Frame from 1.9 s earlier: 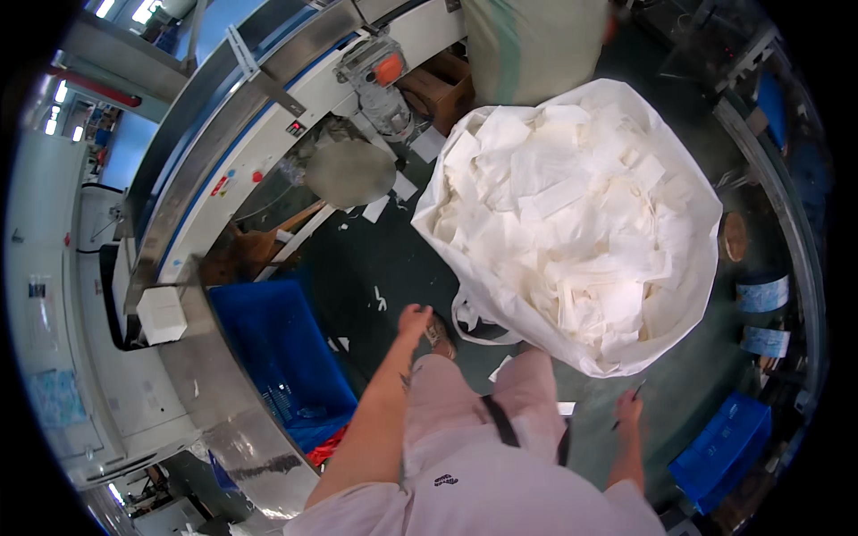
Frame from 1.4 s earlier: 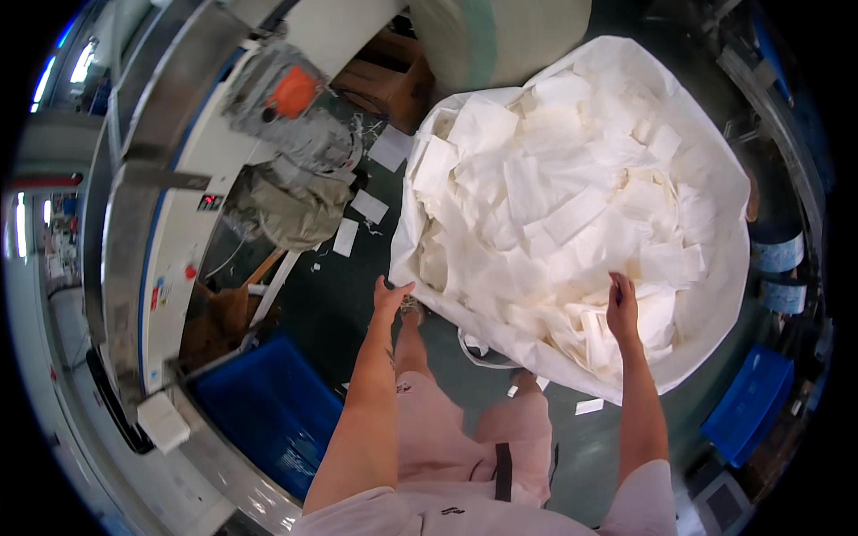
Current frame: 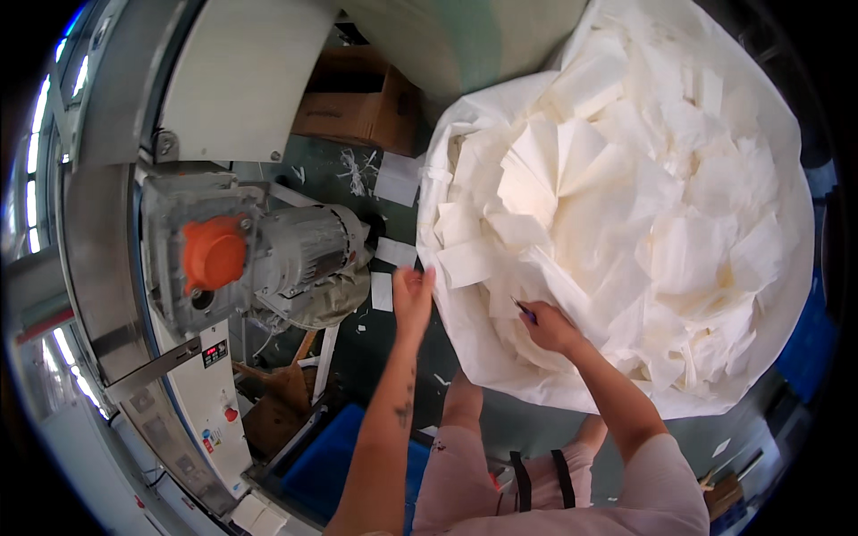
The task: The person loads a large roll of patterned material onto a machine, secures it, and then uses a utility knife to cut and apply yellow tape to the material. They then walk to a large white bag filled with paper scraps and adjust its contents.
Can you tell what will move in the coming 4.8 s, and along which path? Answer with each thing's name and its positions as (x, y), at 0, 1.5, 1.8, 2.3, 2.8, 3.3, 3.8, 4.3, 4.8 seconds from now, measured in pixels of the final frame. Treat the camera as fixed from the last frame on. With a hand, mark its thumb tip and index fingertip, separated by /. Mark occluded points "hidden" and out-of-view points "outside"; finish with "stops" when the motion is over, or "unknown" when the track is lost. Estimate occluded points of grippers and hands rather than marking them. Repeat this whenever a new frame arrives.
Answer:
large white bulk bag: (619, 214) (599, 253) (627, 247) (641, 249) (648, 264) (663, 263) (661, 260) (654, 264) (644, 257)
pile of white paper scraps: (617, 214) (635, 247) (635, 247) (635, 247) (630, 247) (629, 238) (661, 251) (645, 256) (639, 252)
purple utility knife: (531, 316) (661, 439) (667, 451) (659, 458) (653, 458) (652, 459) (646, 459) (653, 458) (658, 454)
left hand: (436, 272)/(416, 269) (408, 307)/(388, 313) (441, 345)/(422, 347) (473, 328)/(451, 328) (649, 354)/(642, 322) (594, 397)/(597, 384) (669, 371)/(673, 329) (665, 355)/(668, 342) (624, 346)/(629, 303)
right hand: (525, 314)/(521, 307) (666, 425)/(657, 437) (670, 440)/(662, 446) (661, 444)/(653, 453) (651, 449)/(642, 461) (652, 448)/(642, 459) (646, 448)/(637, 456) (650, 447)/(642, 453) (650, 446)/(645, 449)

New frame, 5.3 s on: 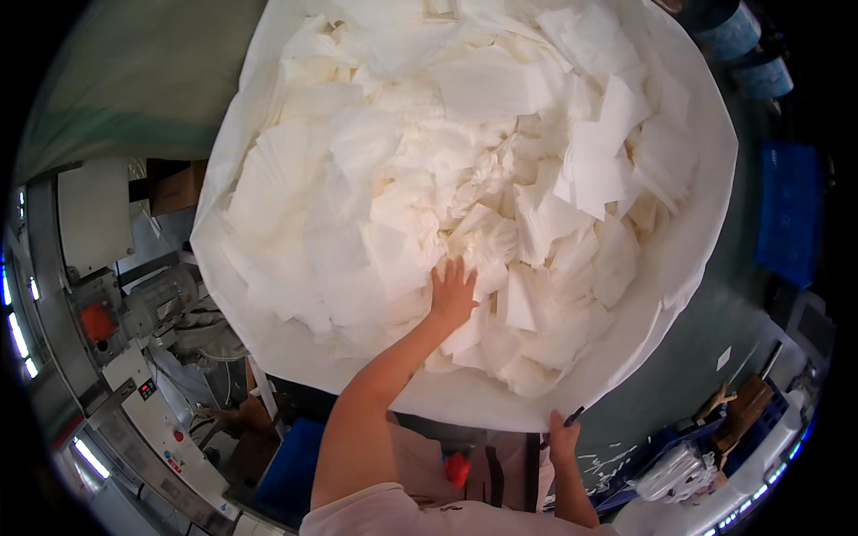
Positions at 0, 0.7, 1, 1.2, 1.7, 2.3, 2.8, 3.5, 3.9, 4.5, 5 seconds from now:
large white bulk bag: (466, 201) (452, 160) (452, 160) (452, 160) (452, 160) (452, 160) (452, 160) (452, 160) hidden hidden hidden
pile of white paper scraps: (456, 198) (433, 185) (433, 185) (433, 185) (433, 185) (433, 185) (433, 185) hidden hidden hidden hidden
purple utility knife: (568, 422) (585, 438) (610, 432) (627, 404) outside outside (661, 527) (729, 479) (775, 434) (777, 432) (794, 411)
left hand: (476, 300)/(474, 271) (401, 297)/(388, 268) (365, 393)/(353, 374) (357, 451)/(350, 441) (344, 456)/(339, 442) (466, 470)/(462, 452) (654, 511)/(656, 502) (729, 482)/(727, 481) (773, 438)/(771, 438) (778, 432)/(777, 431) (795, 378)/(794, 375)
right hand: (555, 410)/(553, 415) (586, 418)/(585, 426) (614, 421)/(614, 416) (624, 407)/(631, 387) outside outside (653, 534)/(655, 528) (727, 482)/(726, 480) (770, 442)/(769, 440) (778, 430)/(778, 428) (794, 410)/(794, 409)

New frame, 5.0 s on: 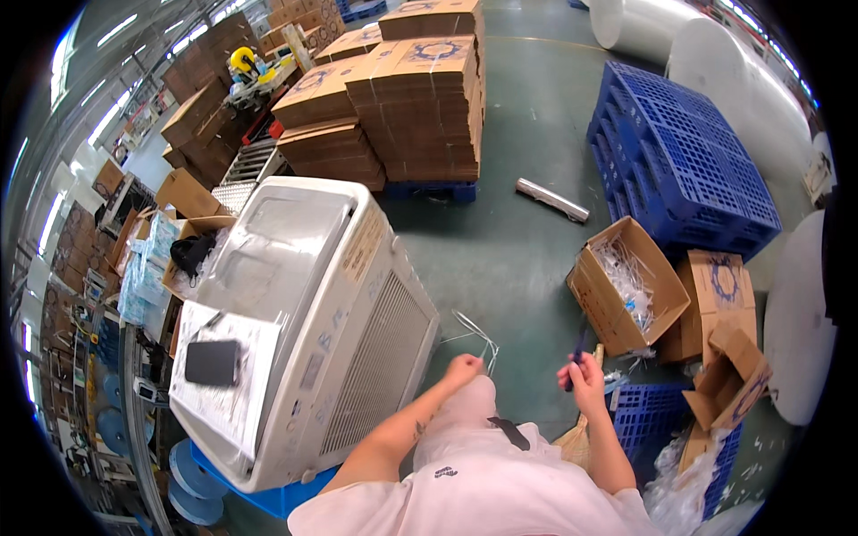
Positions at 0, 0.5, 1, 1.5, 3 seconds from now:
purple utility knife: (576, 358) (572, 219) (485, 133) (340, 140) (249, 114)
left hand: (485, 362)/(481, 366) (514, 241)/(509, 244) (417, 207)/(414, 215) (368, 243)/(374, 250) (258, 225)/(262, 228)
right hand: (571, 366)/(569, 360) (570, 231)/(569, 229) (485, 138)/(485, 139) (344, 138)/(344, 141) (248, 114)/(248, 117)

